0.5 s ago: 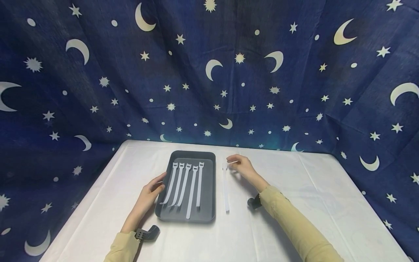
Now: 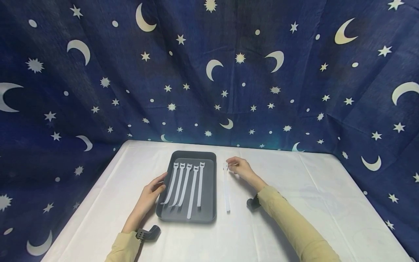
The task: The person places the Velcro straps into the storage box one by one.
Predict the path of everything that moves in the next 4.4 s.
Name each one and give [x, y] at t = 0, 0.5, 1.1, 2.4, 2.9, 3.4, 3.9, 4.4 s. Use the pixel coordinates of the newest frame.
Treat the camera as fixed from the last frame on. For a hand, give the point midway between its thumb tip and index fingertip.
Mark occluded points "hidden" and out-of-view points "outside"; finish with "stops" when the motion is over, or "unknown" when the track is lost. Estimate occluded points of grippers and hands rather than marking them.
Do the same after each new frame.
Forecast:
white Velcro strap: [227, 190] [227, 190] [227, 189] [227, 186] [216, 186] [210, 187] stops
right hand: [230, 165] [228, 166] [229, 164] [234, 155] [221, 156] [215, 159] [213, 164] [213, 166]

